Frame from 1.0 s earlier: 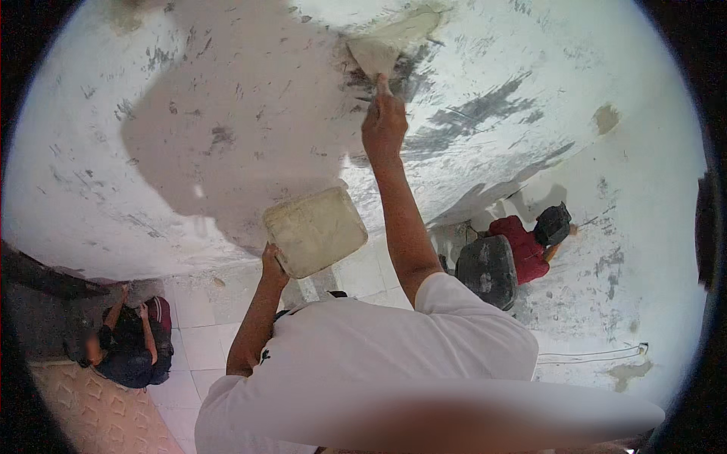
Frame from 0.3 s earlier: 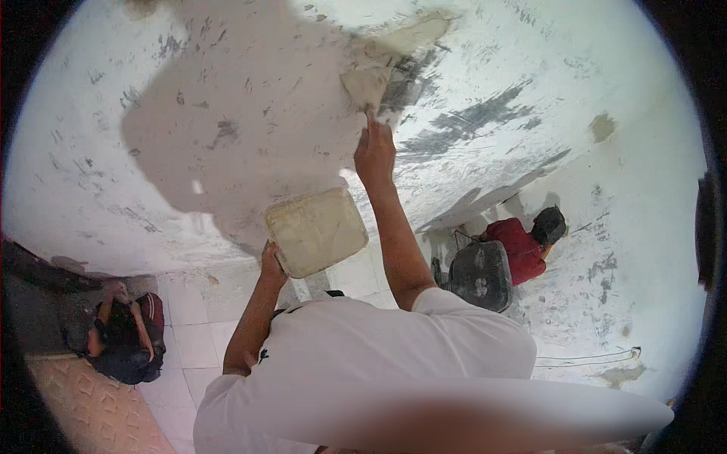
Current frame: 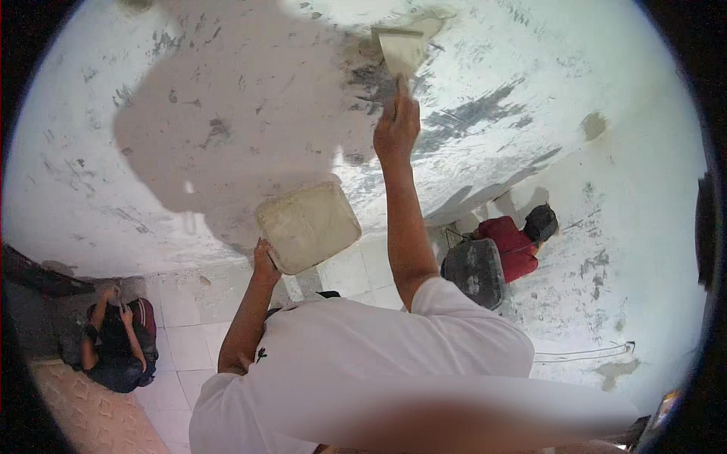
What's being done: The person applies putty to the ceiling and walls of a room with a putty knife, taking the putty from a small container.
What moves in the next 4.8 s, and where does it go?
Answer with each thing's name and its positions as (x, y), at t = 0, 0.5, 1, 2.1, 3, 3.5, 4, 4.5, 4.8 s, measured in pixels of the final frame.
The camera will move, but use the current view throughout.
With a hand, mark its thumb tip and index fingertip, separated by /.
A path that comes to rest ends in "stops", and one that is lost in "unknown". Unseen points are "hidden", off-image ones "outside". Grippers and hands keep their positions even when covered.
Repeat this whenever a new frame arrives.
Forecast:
putty knife with wooden handle: (402, 62) (389, 70) (387, 69) (394, 192) (381, 207) (450, 107) (440, 53) (441, 65) (419, 74)
rectangular beige putty container: (308, 227) (315, 223) (313, 224) (328, 216) (332, 221) (348, 203) (346, 199) (343, 200) (339, 205)
left hand: (274, 241)/(277, 228) (273, 231)/(283, 222) (275, 235)/(279, 222) (287, 230)/(292, 217) (289, 227)/(294, 218) (301, 201)/(314, 195) (303, 204)/(313, 195) (301, 208)/(311, 197) (295, 209)/(307, 202)
right hand: (388, 105)/(398, 81) (389, 111)/(394, 86) (383, 110)/(388, 84) (403, 208)/(395, 203) (393, 225)/(387, 216) (437, 141)/(443, 122) (427, 84)/(437, 63) (419, 96)/(434, 79) (404, 107)/(412, 92)

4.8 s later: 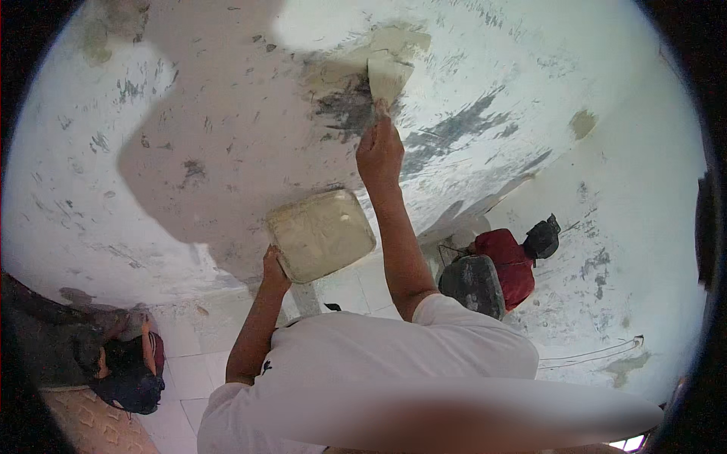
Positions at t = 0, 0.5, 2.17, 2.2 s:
putty knife with wooden handle: (385, 91) (473, 81) (396, 66) (394, 66)
right hand: (373, 129)/(380, 111) (495, 103)/(484, 98) (379, 104)/(393, 85) (370, 105)/(385, 86)

